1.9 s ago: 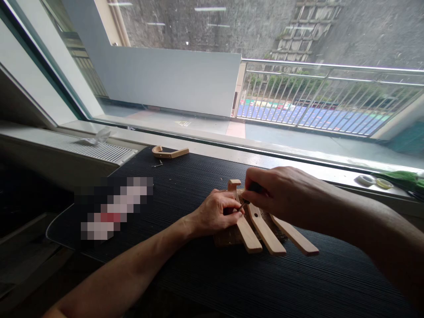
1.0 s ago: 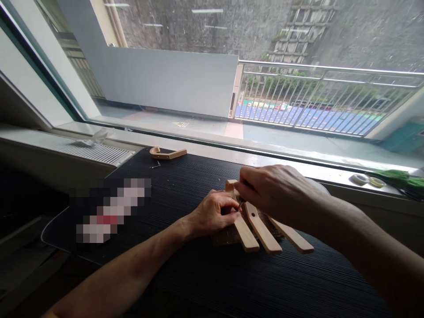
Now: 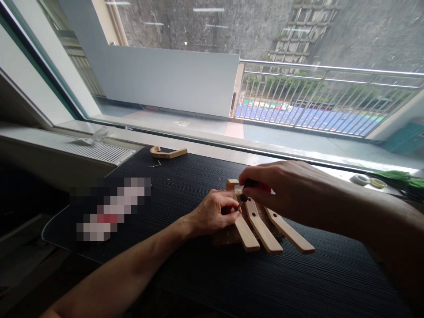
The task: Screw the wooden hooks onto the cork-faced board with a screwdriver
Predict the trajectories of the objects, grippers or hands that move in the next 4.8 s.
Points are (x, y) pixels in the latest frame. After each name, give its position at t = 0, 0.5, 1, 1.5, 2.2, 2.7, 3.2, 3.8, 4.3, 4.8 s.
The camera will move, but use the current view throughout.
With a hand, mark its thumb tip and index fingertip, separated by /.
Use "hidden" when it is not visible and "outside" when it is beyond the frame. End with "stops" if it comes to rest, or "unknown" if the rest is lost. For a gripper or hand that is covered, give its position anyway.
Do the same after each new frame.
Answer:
right hand: (250, 190)/(258, 197) (243, 183)/(260, 193) (246, 190)/(259, 198) (257, 190)/(257, 197) (247, 195)/(257, 205) (249, 187)/(261, 197) (252, 189)/(256, 195) (248, 190)/(250, 190) (244, 184)/(256, 192) (247, 187)/(258, 196)

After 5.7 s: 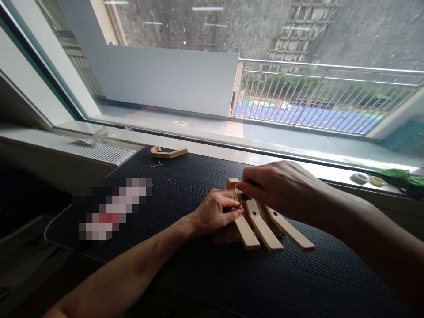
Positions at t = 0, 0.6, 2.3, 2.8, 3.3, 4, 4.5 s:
right hand: (243, 184)/(257, 192) (249, 186)/(261, 195) (242, 183)/(253, 189) (249, 181)/(255, 193) (257, 185)/(250, 195) (257, 184)/(255, 197) (248, 178)/(257, 188)

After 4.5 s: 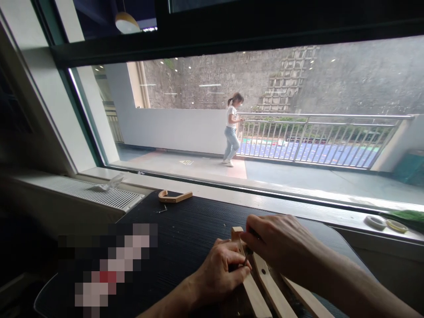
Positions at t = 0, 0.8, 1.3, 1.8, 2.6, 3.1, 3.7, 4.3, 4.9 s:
right hand: (249, 231)/(259, 242) (256, 239)/(256, 245) (254, 233)/(256, 236) (247, 234)/(255, 244) (247, 233)/(253, 240) (255, 243)/(264, 252) (260, 241)/(260, 248) (254, 238)/(263, 246) (255, 241)/(260, 249)

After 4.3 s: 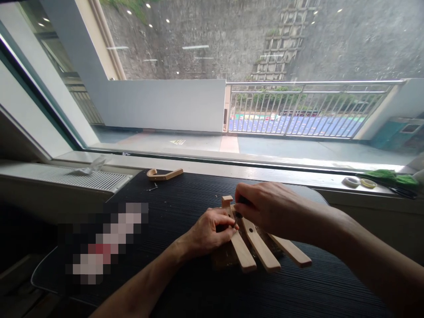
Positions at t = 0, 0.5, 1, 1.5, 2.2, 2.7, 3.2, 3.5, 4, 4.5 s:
right hand: (240, 203)/(249, 210) (241, 206)/(246, 213) (244, 207)/(245, 213) (237, 204)/(242, 209) (232, 200)/(240, 204) (233, 202)/(242, 209) (237, 206)/(243, 214) (232, 198)/(244, 207) (233, 205)/(244, 211) (246, 208)/(244, 214)

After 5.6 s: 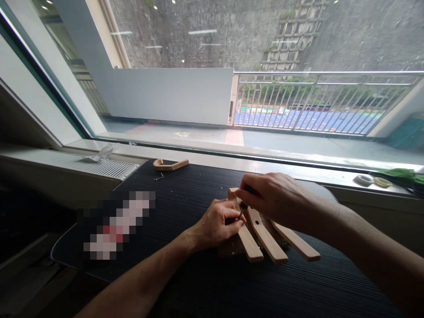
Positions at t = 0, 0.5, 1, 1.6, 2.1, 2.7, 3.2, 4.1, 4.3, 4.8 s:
black and red screwdriver: (246, 200) (250, 198) (248, 202) (255, 193) (250, 199) (248, 194) (245, 201) (243, 198) (248, 198) (247, 197)
left hand: (243, 222)/(246, 228) (243, 222)/(246, 228) (243, 222)/(247, 228) (235, 218)/(246, 218) (242, 223)/(245, 226) (243, 223)/(244, 227) (243, 223)/(245, 226) (239, 222)/(247, 228) stops
right hand: (242, 192)/(255, 200) (251, 195)/(260, 204) (249, 200)/(253, 206) (245, 188)/(262, 197) (243, 192)/(259, 201) (247, 197)/(245, 193) (246, 195)/(256, 201) (248, 195)/(249, 200) (248, 194)/(255, 202) (250, 194)/(251, 200)

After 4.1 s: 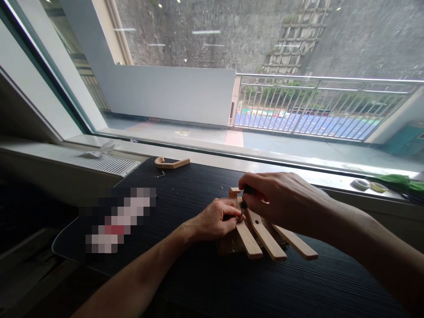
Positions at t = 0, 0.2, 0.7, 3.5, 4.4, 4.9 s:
left hand: (240, 220)/(247, 226) (239, 219)/(247, 226) (240, 219)/(247, 225) (243, 219)/(247, 224) (238, 228)/(244, 226) (245, 224)/(247, 227)
right hand: (250, 194)/(251, 199) (250, 193)/(257, 200) (252, 193)/(253, 198) (255, 193)/(249, 195) (243, 187)/(248, 198) (246, 188)/(251, 196)

